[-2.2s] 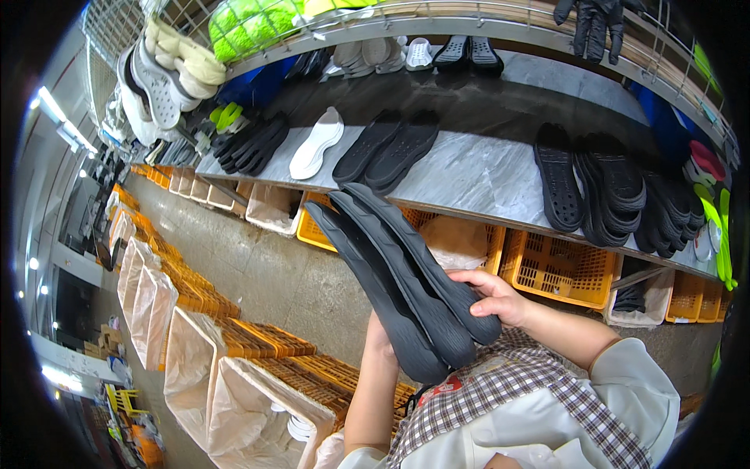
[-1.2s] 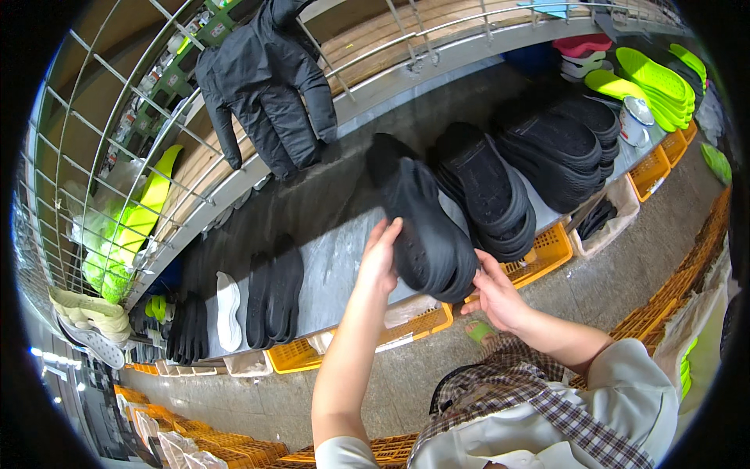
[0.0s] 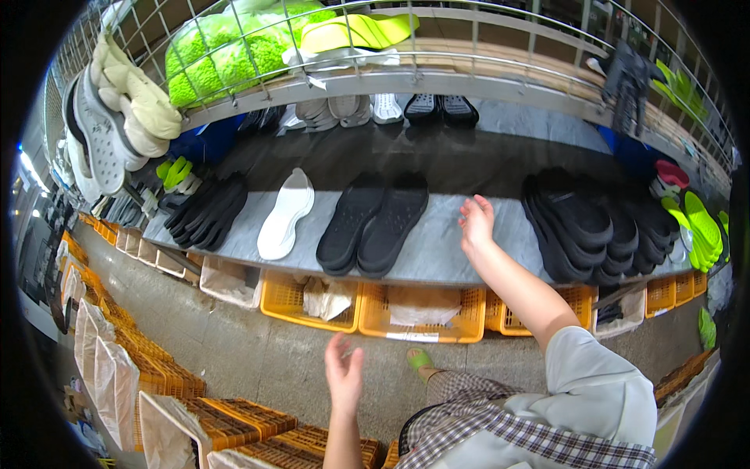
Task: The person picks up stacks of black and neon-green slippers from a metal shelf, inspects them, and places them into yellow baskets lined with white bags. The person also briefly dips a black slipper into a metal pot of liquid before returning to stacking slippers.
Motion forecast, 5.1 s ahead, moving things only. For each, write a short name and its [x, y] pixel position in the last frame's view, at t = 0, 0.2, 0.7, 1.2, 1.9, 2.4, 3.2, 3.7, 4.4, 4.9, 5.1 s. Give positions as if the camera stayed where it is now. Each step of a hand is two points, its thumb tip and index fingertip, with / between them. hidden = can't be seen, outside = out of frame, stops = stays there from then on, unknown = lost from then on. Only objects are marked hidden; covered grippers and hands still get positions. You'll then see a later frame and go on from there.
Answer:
black slipper sole: [422, 110] [422, 110] [422, 110] [425, 111] [296, 213] [200, 402] [225, 407] [230, 421] [232, 418] [237, 408] [261, 390]
black slipper sole: [422, 106] [422, 106] [422, 106] [423, 108] [295, 199] [192, 396] [225, 397] [194, 384] [216, 391] [225, 380] [269, 382]
left hand: [360, 349]/[341, 332] [323, 293]/[300, 280] [368, 256]/[356, 234] [357, 281]/[336, 269] [312, 344]/[296, 331] [233, 385]/[238, 363] [234, 397]/[236, 375] [224, 420]/[224, 392] [225, 404]/[234, 388] [242, 383]/[255, 368] [266, 377]/[283, 366]
right hand: [468, 201]/[475, 195] [470, 155]/[477, 154] [445, 111]/[443, 116] [439, 102]/[437, 107] [444, 156]/[422, 164] [318, 410]/[287, 358] [268, 389]/[255, 378] [263, 344]/[243, 361] [249, 398]/[237, 371] [264, 395]/[255, 359] [280, 405]/[281, 358]

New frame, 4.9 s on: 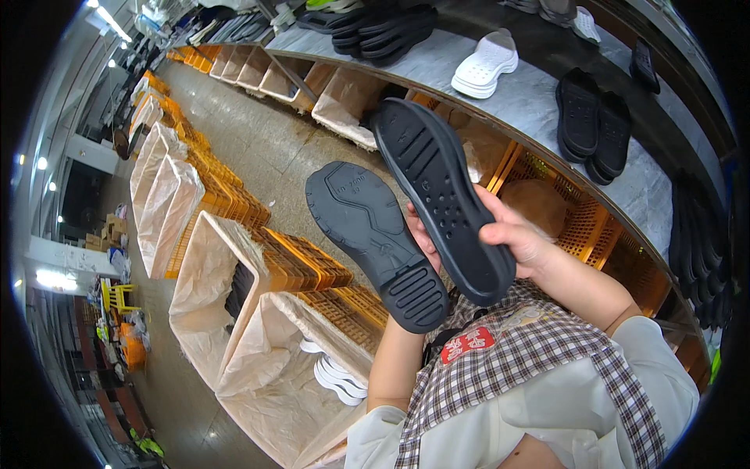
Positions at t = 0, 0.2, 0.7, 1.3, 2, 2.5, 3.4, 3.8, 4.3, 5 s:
black slipper sole: [377, 246] [428, 231] [445, 206] [409, 221] [302, 262] [212, 281] hidden hidden hidden hidden
black slipper sole: [443, 199] [448, 224] [447, 203] [436, 200] [309, 243] [214, 279] hidden hidden hidden hidden
black slipper sole: [577, 115] [577, 115] [576, 116] [524, 104] [313, 221] [213, 275] hidden hidden hidden hidden
small stack of black slipper soles: [645, 66] [645, 66] [645, 66] [645, 66] [645, 66] [645, 66] [645, 66] [645, 66] [613, 69] [519, 90]
left hand: [393, 216]/[417, 202] [431, 217]/[449, 211] [443, 203]/[421, 198] [425, 189]/[443, 176] [305, 256]/[322, 221] [211, 279]/[195, 290] [249, 249]/[242, 255] [239, 218]/[228, 222] [369, 230]/[349, 222] [498, 153]/[460, 121]
right hand: [481, 236]/[446, 189] [460, 256]/[461, 200] [576, 162]/[579, 135] [587, 161]/[582, 147] [394, 240]/[375, 248] [353, 208]/[346, 210] [392, 161]/[387, 155] [638, 97]/[643, 94] [652, 98]/[654, 98] [582, 151]/[563, 113]

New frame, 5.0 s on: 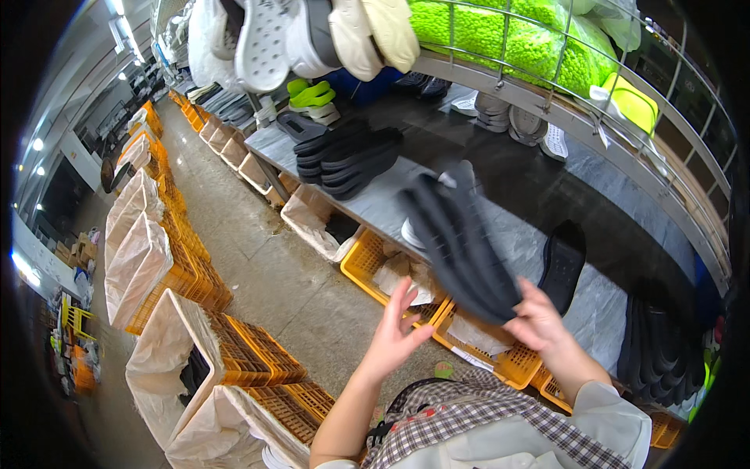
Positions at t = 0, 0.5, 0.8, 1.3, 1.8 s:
small stack of black slipper soles: [463, 249] [297, 337] [281, 363] [301, 369] [312, 379]
left hand: [426, 322]/[398, 282] [293, 347]/[290, 323] [276, 364]/[302, 340] [295, 370]/[309, 346] [306, 366]/[316, 349]
right hand: [516, 311]/[506, 268] [370, 410]/[349, 372] [342, 428]/[331, 370] [342, 410]/[329, 357] [342, 407]/[339, 372]

